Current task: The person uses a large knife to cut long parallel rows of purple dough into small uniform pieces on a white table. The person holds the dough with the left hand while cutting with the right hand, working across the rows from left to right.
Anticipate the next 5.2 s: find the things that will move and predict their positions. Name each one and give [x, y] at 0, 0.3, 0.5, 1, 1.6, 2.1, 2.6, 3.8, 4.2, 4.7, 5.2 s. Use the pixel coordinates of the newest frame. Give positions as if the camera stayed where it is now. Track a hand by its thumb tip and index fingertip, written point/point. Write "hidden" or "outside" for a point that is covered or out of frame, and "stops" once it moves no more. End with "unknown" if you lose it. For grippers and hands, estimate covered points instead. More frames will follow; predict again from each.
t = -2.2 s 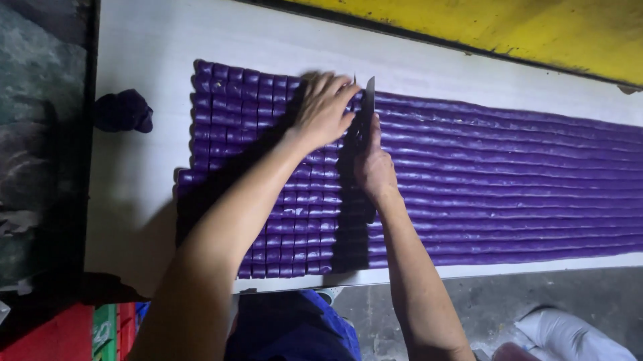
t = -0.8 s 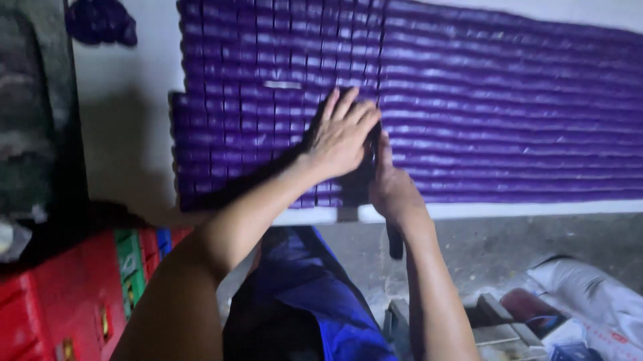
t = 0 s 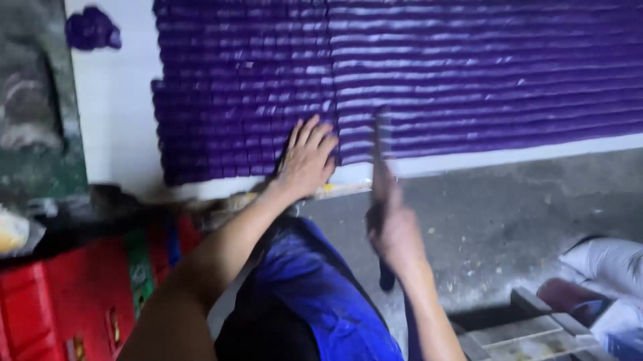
large knife with black handle: [383, 199] [361, 85] [349, 37] [349, 37] [357, 74] [361, 131] [365, 174] [361, 33] [365, 36] [369, 73] [375, 137]
left hand: [331, 161]/[335, 142] [327, 129]/[327, 111] [313, 62]/[312, 45] [340, 4]/outside [339, 2]/outside [339, 50]/[343, 28] [343, 114]/[346, 93] [342, 11]/outside [349, 9]/outside [349, 7]/outside [350, 55]/[354, 33]
right hand: [373, 229]/[390, 184] [350, 99]/[365, 52] [345, 50]/[352, 4] [346, 49]/outside [352, 76]/[351, 32] [354, 134]/[358, 90] [358, 186]/[359, 143] [354, 43]/outside [359, 43]/outside [365, 74]/[361, 33] [370, 141]/[369, 99]

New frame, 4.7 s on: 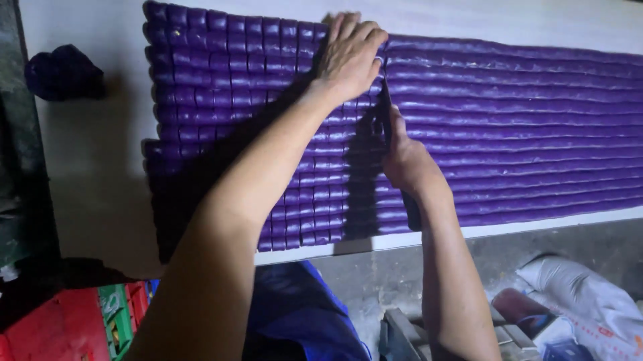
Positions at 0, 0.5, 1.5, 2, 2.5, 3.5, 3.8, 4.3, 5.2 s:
large knife with black handle: [398, 152] [394, 217] [418, 314] [413, 147] [404, 103] [411, 145] [407, 201] [406, 251] [422, 140]
left hand: [379, 61]/[386, 35] [374, 118]/[383, 96] [361, 222]/[368, 202] [380, 168]/[385, 131] [378, 91]/[386, 60] [389, 110]/[399, 87] [389, 114]/[395, 90] [384, 171]/[391, 154] [379, 201]/[381, 183]
right hand: [394, 156]/[393, 103] [390, 224]/[392, 173] [409, 322]/[422, 276] [403, 158]/[424, 112] [399, 114]/[412, 67] [407, 154]/[409, 100] [403, 209]/[405, 157] [398, 259]/[401, 213] [411, 155]/[432, 108]

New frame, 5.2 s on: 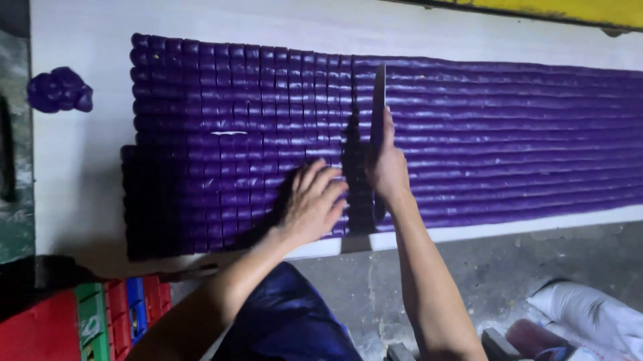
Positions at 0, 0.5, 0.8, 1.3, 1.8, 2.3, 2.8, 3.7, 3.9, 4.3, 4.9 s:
large knife with black handle: [379, 141] [373, 111] [374, 104] [379, 150] [380, 217] [382, 274] [405, 198] [384, 113] [386, 92] [391, 152] [392, 219]
left hand: [345, 202]/[346, 184] [355, 81]/[356, 54] [357, 81]/[361, 53] [365, 84]/[366, 57] [363, 143]/[365, 120] [355, 224]/[360, 200] [359, 152]/[360, 145] [371, 79]/[372, 52] [364, 79]/[372, 53] [371, 76]/[374, 55] [377, 141]/[379, 117]
right hand: [370, 156]/[385, 112] [362, 116]/[379, 79] [372, 111]/[378, 65] [377, 156]/[375, 113] [377, 222]/[377, 177] [378, 245]/[382, 202] [395, 210]/[417, 166] [381, 123]/[388, 77] [379, 91]/[381, 50] [390, 157]/[387, 113] [389, 221]/[386, 177]

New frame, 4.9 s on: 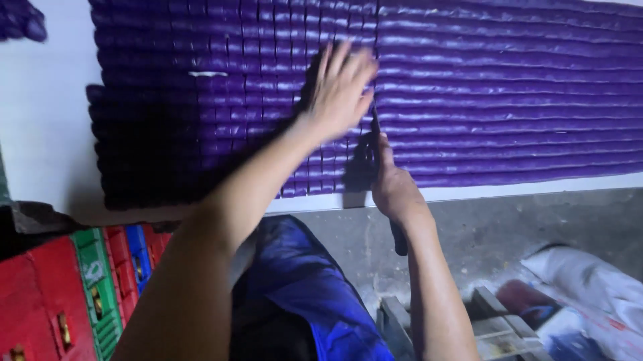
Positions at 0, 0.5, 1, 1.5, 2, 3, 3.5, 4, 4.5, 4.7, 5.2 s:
large knife with black handle: [387, 178] [383, 237] [431, 189] [403, 52] [398, 55] [402, 129] [399, 186] [399, 257] [422, 105] [413, 54] [410, 57]
left hand: [376, 91]/[380, 63] [356, 190]/[365, 168] [364, 170]/[369, 146] [367, 93]/[370, 81] [386, 13]/outside [381, 74]/[385, 50] [380, 122]/[383, 105] [373, 186]/[379, 169] [368, 134]/[373, 114] [366, 69]/[371, 48] [397, 16]/outside
right hand: [383, 180]/[384, 132] [375, 240]/[380, 196] [417, 203]/[450, 156] [393, 70]/[412, 16] [394, 70]/[408, 13] [399, 135]/[405, 77] [394, 199]/[395, 154] [393, 260]/[390, 217] [411, 121]/[431, 72] [407, 75]/[423, 21] [407, 67]/[420, 11]

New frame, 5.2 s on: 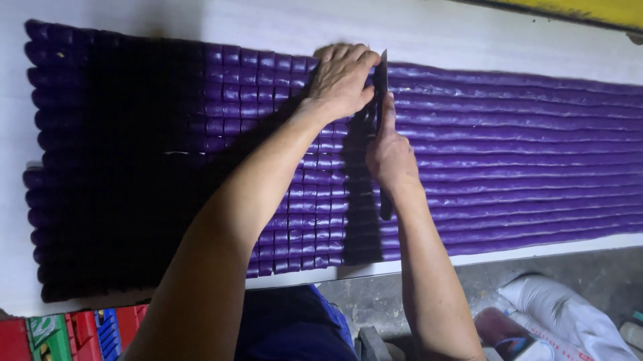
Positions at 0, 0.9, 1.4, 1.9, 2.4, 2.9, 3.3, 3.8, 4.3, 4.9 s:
large knife with black handle: [384, 135] [385, 199] [380, 272] [382, 351] [401, 156] [393, 127] [398, 112] [398, 182] [394, 245] [388, 319]
left hand: [372, 88]/[377, 62] [364, 150]/[373, 129] [360, 205]/[368, 187] [355, 253]/[361, 237] [349, 180]/[354, 164] [382, 90]/[389, 57] [378, 91]/[387, 64] [372, 152]/[386, 127] [370, 205]/[382, 187] [364, 256]/[373, 237]
right hand: [380, 145]/[394, 91] [378, 206]/[386, 150] [381, 276]/[380, 224] [374, 360]/[373, 316] [392, 172]/[414, 128] [390, 143]/[406, 93] [394, 115]/[402, 67] [396, 188]/[398, 137] [386, 251]/[390, 204] [384, 320]/[385, 277]

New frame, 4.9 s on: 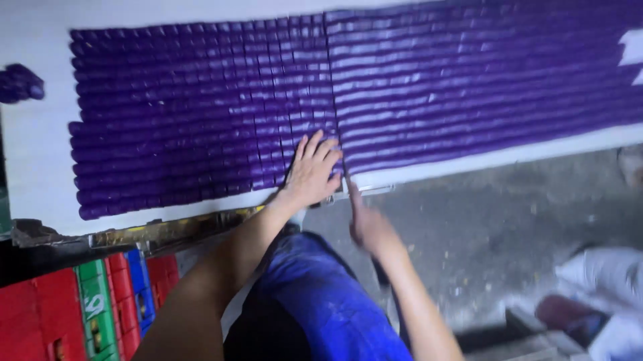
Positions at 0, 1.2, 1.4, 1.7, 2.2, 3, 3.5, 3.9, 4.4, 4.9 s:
large knife with black handle: [364, 223] [347, 56] [349, 57] [346, 37] [356, 82] [363, 159] [374, 219] [389, 119] [355, 51] [357, 49]
left hand: [337, 177]/[340, 155] [317, 55]/[317, 33] [335, 33]/[335, 3] [325, 37]/[335, 10] [338, 45]/[340, 24] [342, 115]/[342, 97] [349, 169]/[349, 150] [349, 160]/[349, 142] [323, 64]/[322, 49] [346, 35]/[343, 10]
right hand: [357, 222]/[355, 186] [343, 68]/[347, 28] [342, 64]/[350, 26] [340, 39]/[338, 0] [351, 86]/[347, 52] [357, 164]/[355, 126] [367, 223]/[364, 185] [380, 138]/[394, 88] [354, 67]/[355, 24] [355, 58]/[358, 13]

